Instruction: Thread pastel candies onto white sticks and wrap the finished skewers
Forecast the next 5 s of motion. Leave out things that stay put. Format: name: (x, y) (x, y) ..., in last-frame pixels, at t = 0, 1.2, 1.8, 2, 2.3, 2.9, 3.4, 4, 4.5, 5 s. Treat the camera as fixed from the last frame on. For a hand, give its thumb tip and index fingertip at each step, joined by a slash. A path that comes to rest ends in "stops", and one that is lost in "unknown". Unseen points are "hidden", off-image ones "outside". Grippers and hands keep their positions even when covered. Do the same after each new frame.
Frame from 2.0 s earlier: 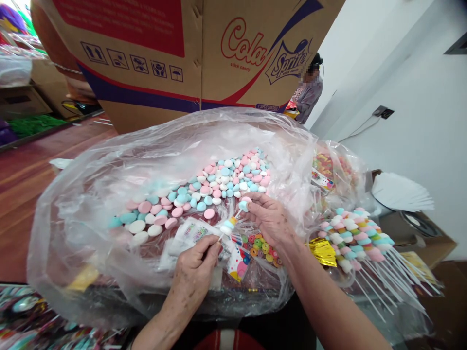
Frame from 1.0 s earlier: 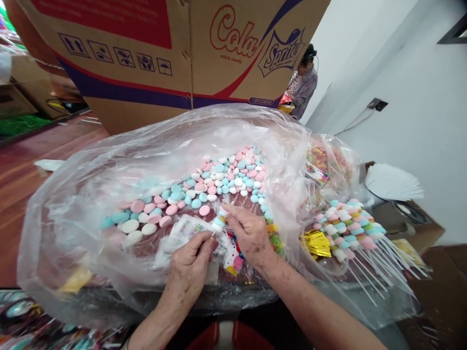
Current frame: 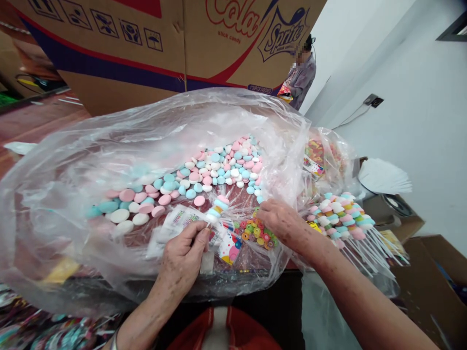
white stick threaded with pastel candies: (215, 212) (224, 216) (224, 217) (222, 218) (216, 215) (223, 219) (223, 218) (221, 211) stops
pink round candy: (223, 201) (231, 207) (231, 208) (227, 210) (221, 207) (228, 211) (229, 210) (225, 205) stops
blue round candy: (220, 205) (229, 211) (229, 212) (225, 214) (219, 212) (225, 217) (225, 215) (223, 210) stops
orange ring candy: hidden (239, 201) (236, 203) (231, 207) (226, 201) (234, 207) (234, 205) (230, 200) stops
white round candy: hidden hidden hidden hidden hidden (202, 195) (196, 205) (235, 190) (236, 193) (231, 195)
left hand: (208, 230)/(210, 236) (211, 235)/(217, 234) (212, 235)/(217, 233) (211, 234)/(216, 236) (208, 234)/(213, 238) (209, 237)/(213, 245) (209, 238)/(214, 243) (209, 233)/(213, 236) stops
right hand: (268, 218)/(264, 227) (246, 198)/(244, 198) (243, 207)/(232, 205) (238, 211)/(226, 207) (236, 192)/(228, 185) (203, 196)/(197, 196) (197, 205)/(197, 204) (235, 193)/(235, 185) (238, 196)/(232, 188) (238, 199)/(229, 188)

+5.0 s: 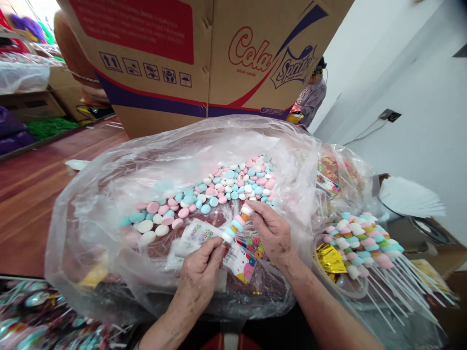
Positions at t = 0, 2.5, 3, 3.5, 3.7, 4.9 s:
white stick threaded with pastel candies: (236, 225) hidden (394, 235) stops
clear wrapper with colorful print: (239, 262) (239, 262) (239, 262) (239, 262) (238, 247) (238, 253)
left hand: (224, 248)/(227, 252) (216, 226)/(219, 219) (223, 246)/(229, 230) (225, 231)/(222, 236) (227, 233)/(218, 229) (231, 229)/(221, 239)
right hand: (253, 215)/(245, 203) (388, 245)/(403, 221) (290, 278)/(283, 260) (286, 273)/(279, 254) (284, 270)/(279, 249) (287, 272)/(285, 254)

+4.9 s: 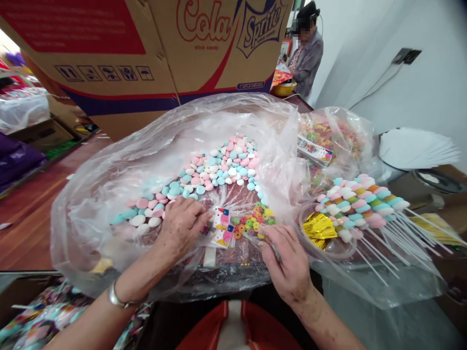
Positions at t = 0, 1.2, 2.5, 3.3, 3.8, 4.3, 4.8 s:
white stick threaded with pastel candies: (382, 194) (382, 194) (382, 194) (382, 194) (382, 194) (308, 215) (283, 218)
clear wrapper with colorful print: (220, 233) (249, 229) (243, 232) (248, 223) (252, 225) (247, 230) (243, 231)
left hand: (211, 213)/(205, 223) (237, 230)/(228, 244) (240, 231)/(235, 247) (241, 229)/(240, 232) (240, 229)/(242, 229) (235, 232)/(236, 244) (233, 234)/(234, 243)
right hand: (262, 243)/(257, 227) (257, 224)/(259, 235) (256, 231)/(259, 231) (269, 230)/(266, 210) (420, 214)/(414, 217) (359, 231)/(347, 224) (331, 227)/(318, 222)

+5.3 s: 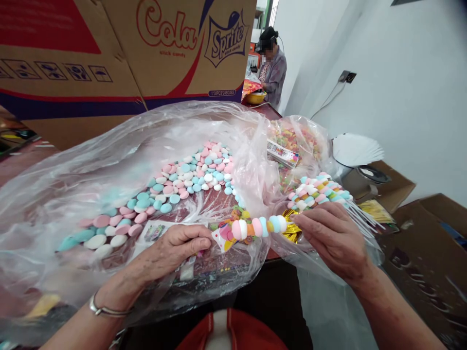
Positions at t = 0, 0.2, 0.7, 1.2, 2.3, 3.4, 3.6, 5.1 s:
white stick threaded with pastel candies: (259, 227) (261, 222) (258, 229) (259, 233) (253, 236) (243, 239) (242, 244) (238, 248)
clear wrapper with colorful print: (221, 239) (222, 243) (220, 239) (224, 242) (220, 245) (208, 244) (208, 250) (205, 254)
left hand: (211, 243)/(209, 256) (211, 245)/(209, 256) (212, 241)/(206, 258) (217, 241)/(206, 256) (214, 244)/(207, 254) (202, 242)/(194, 253) (203, 247)/(195, 257) (200, 252)/(195, 258)
right hand: (302, 225)/(292, 222) (304, 224)/(293, 219) (304, 228)/(289, 225) (303, 230)/(291, 228) (294, 230)/(284, 232) (282, 236)/(275, 239) (281, 236)/(274, 243) (277, 237)/(267, 238)

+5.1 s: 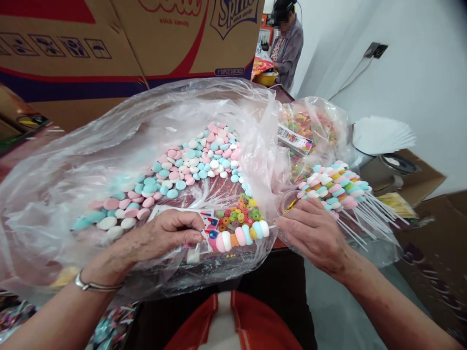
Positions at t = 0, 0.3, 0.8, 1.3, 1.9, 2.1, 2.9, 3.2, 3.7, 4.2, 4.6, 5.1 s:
white stick threaded with pastel candies: (243, 235) (239, 231) (242, 238) (246, 230) (248, 224) (250, 219) (248, 234) (247, 235) (246, 233) (246, 228) (244, 234) (247, 234)
clear wrapper with colorful print: (209, 239) (206, 233) (204, 234) (203, 231) (207, 229) (209, 228) (209, 234) (210, 237) (210, 231) (211, 229) (207, 231) (211, 232)
left hand: (204, 237)/(200, 243) (201, 235)/(195, 239) (188, 230)/(190, 234) (185, 230)/(194, 228) (189, 233)/(197, 230) (191, 235)/(197, 232) (198, 233)/(194, 239) (199, 236)/(193, 245) (199, 230)/(195, 236) (202, 230)/(197, 238) (196, 226)/(192, 230) (193, 232)/(204, 233)
right hand: (285, 226)/(274, 227) (283, 228)/(273, 232) (284, 230)/(274, 235) (287, 230)/(280, 234) (293, 227)/(285, 229) (293, 226)/(285, 227) (292, 233)/(284, 236) (290, 233)/(282, 236) (287, 234)/(280, 242) (287, 230)/(279, 233) (287, 233)/(280, 242) (289, 234)/(284, 246)

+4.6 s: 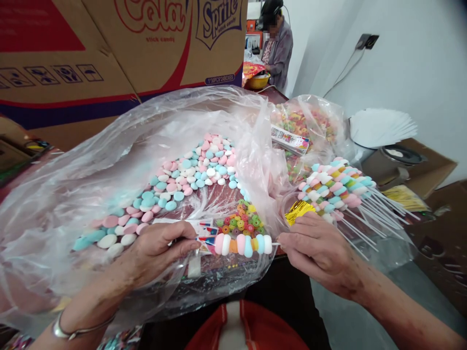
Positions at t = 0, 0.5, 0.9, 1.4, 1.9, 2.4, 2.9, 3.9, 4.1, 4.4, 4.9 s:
white stick threaded with pastel candies: (244, 245) (247, 244) (248, 252) (241, 258) (238, 254) (228, 238) (219, 241) (223, 237) (222, 235) (225, 234) (216, 240)
clear wrapper with colorful print: (207, 243) (209, 245) (215, 259) (215, 264) (210, 248) (205, 234) (197, 231) (201, 228) (204, 227) (208, 224) (201, 229)
left hand: (194, 239)/(192, 244) (192, 246)/(202, 246) (201, 256)/(204, 265) (219, 275)/(218, 270) (233, 266)/(242, 257) (188, 241)/(187, 235) (196, 196)/(197, 195) (202, 196)/(204, 202) (205, 196)/(205, 207) (208, 201)/(213, 202) (196, 193)/(195, 198)
right hand: (287, 241)/(281, 251) (290, 242)/(286, 254) (292, 244)/(283, 249) (282, 251)/(277, 259) (261, 268)/(263, 285) (252, 260)/(251, 274) (251, 267)/(238, 261) (248, 262)/(245, 274) (245, 262)/(242, 276) (246, 261)/(240, 270) (247, 259)/(236, 262)

